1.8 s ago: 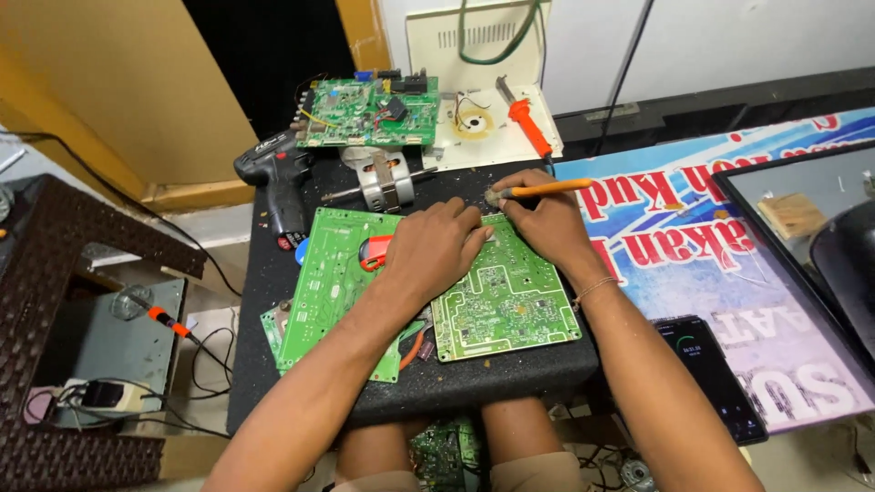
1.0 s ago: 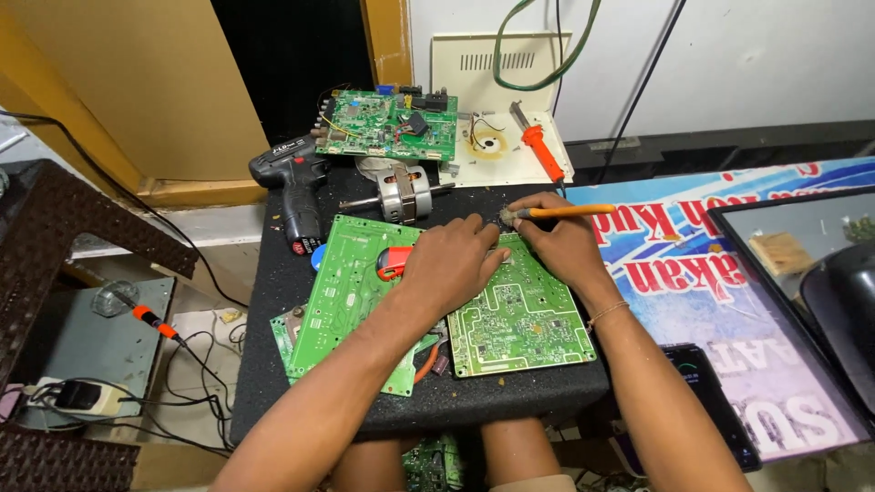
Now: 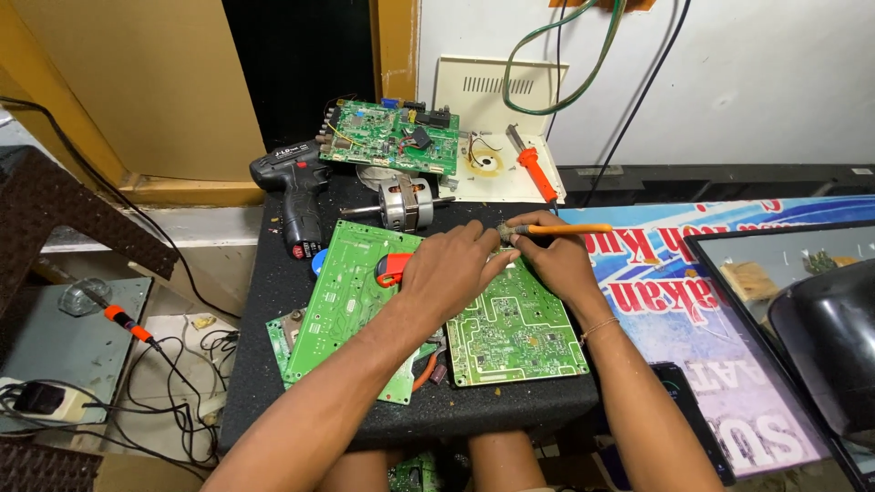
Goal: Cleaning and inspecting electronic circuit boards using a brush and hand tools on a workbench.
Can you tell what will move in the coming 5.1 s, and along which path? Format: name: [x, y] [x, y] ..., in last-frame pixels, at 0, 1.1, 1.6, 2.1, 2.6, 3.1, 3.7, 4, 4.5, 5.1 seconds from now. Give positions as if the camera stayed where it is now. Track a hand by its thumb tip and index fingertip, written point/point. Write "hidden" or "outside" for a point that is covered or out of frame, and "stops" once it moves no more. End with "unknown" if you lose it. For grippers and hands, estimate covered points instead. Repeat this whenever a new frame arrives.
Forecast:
orange-handled paintbrush: [551, 230] [573, 233] [573, 238] [572, 233] [578, 227] [576, 222] stops
red and black utility knife: [432, 265] [412, 259] [409, 260] [411, 261] [418, 260] [436, 264] stops
left hand: [514, 254]/[489, 253] [491, 234]/[456, 234] [479, 224]/[456, 235] [480, 227]/[458, 238] [490, 240]/[474, 246] [502, 261]/[492, 257] stops
right hand: [512, 241]/[506, 225] [523, 232]/[515, 230] [518, 235]/[517, 234] [521, 233]/[521, 231] [537, 221]/[536, 227] stops

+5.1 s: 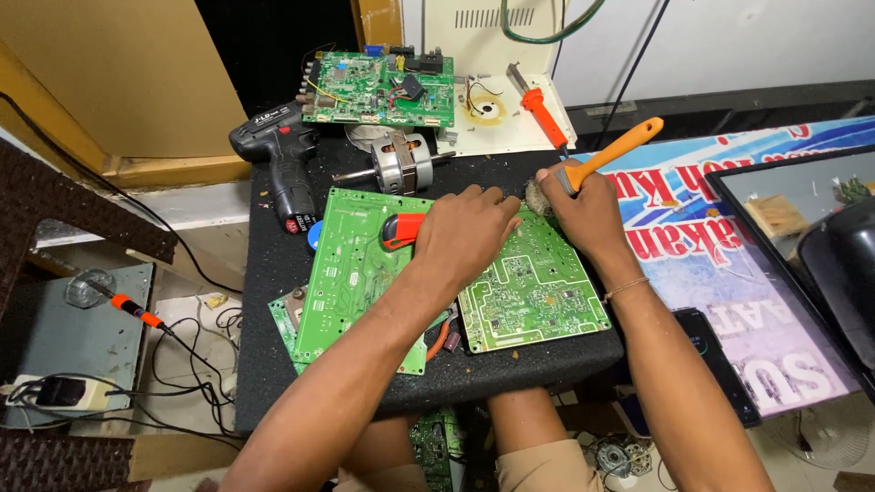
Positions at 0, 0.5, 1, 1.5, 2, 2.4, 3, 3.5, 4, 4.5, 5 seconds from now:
orange-handled paintbrush: [589, 165] [588, 164] [588, 166] [587, 166] [588, 167] [590, 167] [589, 168] [588, 169] [587, 170] [608, 167] [610, 167]
red and black utility knife: [443, 225] [441, 227] [443, 227] [441, 226] [444, 232] [458, 250] [442, 198] [429, 183] [435, 198] stops
left hand: [515, 215]/[506, 213] [514, 216]/[505, 212] [515, 217]/[507, 212] [511, 218]/[501, 208] [506, 220]/[496, 207] [491, 239]/[472, 228] [465, 195]/[456, 205] [436, 153]/[453, 166] [452, 169]/[462, 184] [454, 171]/[461, 189] [457, 174]/[461, 192]
right hand: [542, 175]/[540, 179] [541, 176]/[541, 180] [541, 176]/[540, 180] [542, 175]/[541, 182] [540, 178]/[541, 184] [540, 177]/[541, 186] [543, 177]/[542, 184] [539, 178]/[539, 181] [537, 181]/[538, 185] [558, 164]/[559, 165] [576, 154]/[563, 162]

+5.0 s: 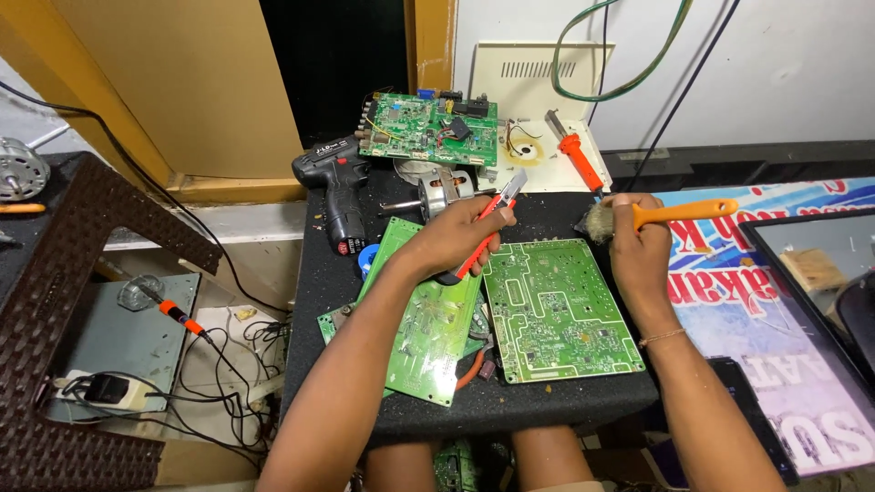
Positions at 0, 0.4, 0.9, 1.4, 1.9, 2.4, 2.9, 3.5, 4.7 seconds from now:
orange-handled paintbrush: [652, 215] [653, 193] [566, 166] stops
red and black utility knife: [485, 231] [483, 232] [483, 229] [489, 233] [496, 232] [484, 220] [511, 233] [522, 232] [487, 257]
left hand: [507, 213]/[508, 229] [509, 211]/[504, 228] [507, 209]/[507, 226] [514, 213]/[513, 228] [520, 222]/[521, 230] [517, 197]/[517, 207] [512, 183]/[544, 233] [553, 234]/[540, 224] [538, 254]/[530, 250]
right hand: [619, 200]/[606, 206] [619, 172]/[609, 183] [540, 160]/[537, 182] [538, 174]/[535, 200] [535, 171]/[537, 202] [536, 173]/[536, 198] stops

